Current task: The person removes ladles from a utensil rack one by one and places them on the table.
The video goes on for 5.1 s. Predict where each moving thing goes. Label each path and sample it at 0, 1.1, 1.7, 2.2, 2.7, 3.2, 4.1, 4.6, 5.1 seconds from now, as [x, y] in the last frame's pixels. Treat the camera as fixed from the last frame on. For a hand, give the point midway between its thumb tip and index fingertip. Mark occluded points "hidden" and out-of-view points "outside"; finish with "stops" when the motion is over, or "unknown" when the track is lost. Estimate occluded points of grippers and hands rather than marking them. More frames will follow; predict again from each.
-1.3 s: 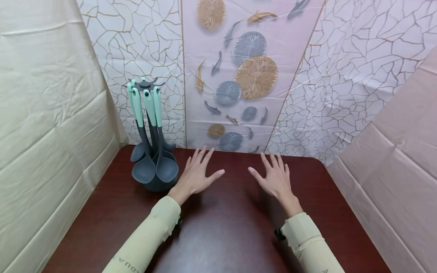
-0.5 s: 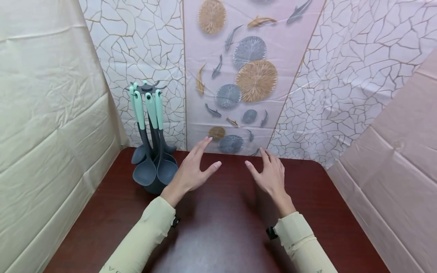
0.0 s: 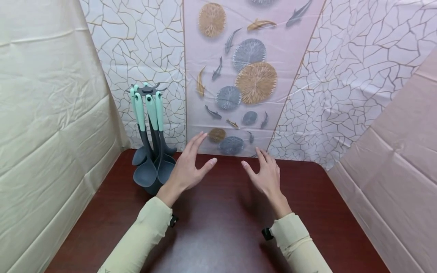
left hand: [216, 146] [169, 127] [138, 107] [140, 103] [144, 98] [154, 101] [159, 127] [157, 135] [151, 132]
right hand: [254, 155] [249, 150] [241, 148] [229, 146] [211, 140] [190, 139] [173, 139] [170, 136] [166, 131]

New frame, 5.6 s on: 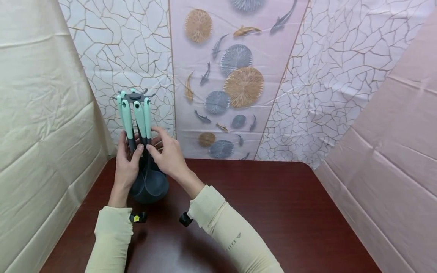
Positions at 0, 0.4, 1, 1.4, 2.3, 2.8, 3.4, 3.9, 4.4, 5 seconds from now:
dark gray ladle with mint handle: [150, 145] [150, 145] [155, 145] [156, 143] [159, 141] [163, 140] [172, 140] [180, 140] [190, 139] [201, 141]
right hand: [154, 136] [155, 136] [159, 135] [161, 134] [163, 131] [166, 130] [175, 129] [184, 130] [193, 130] [203, 132]

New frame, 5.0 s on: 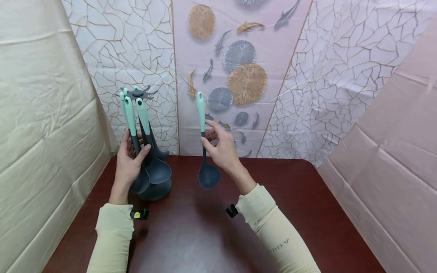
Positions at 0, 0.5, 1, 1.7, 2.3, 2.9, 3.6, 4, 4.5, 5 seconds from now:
dark gray ladle with mint handle: [203, 139] [214, 140] [228, 142] [240, 148] [255, 153] [269, 158] [283, 170] [289, 179] [293, 186] [296, 192]
right hand: [206, 130] [216, 131] [230, 133] [243, 138] [258, 144] [272, 148] [285, 160] [291, 167] [293, 174] [295, 181]

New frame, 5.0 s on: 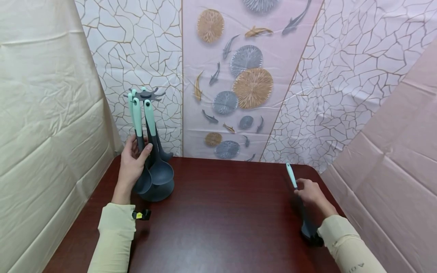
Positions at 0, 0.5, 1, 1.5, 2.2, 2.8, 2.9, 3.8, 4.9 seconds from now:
right hand: [298, 186] [304, 191] [302, 193] [302, 194] [302, 190] [297, 181] [293, 179] [274, 162] [247, 152]

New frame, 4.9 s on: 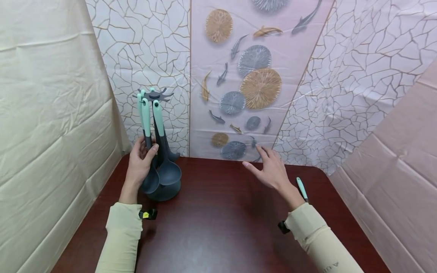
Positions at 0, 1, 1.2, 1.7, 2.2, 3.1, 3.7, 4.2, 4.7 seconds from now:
right hand: [254, 153] [231, 147] [227, 146] [218, 145] [209, 140] [187, 131] [174, 118] [165, 115] [163, 118]

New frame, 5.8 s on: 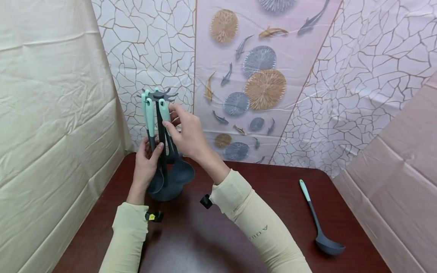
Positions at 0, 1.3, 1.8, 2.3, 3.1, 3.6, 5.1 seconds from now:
dark gray ladle with mint handle: [171, 141] [221, 145] [243, 153] [263, 157] [288, 167] [292, 174] [293, 187]
right hand: [170, 117] [227, 120] [248, 131] [270, 136] [298, 145] [301, 149] [296, 155]

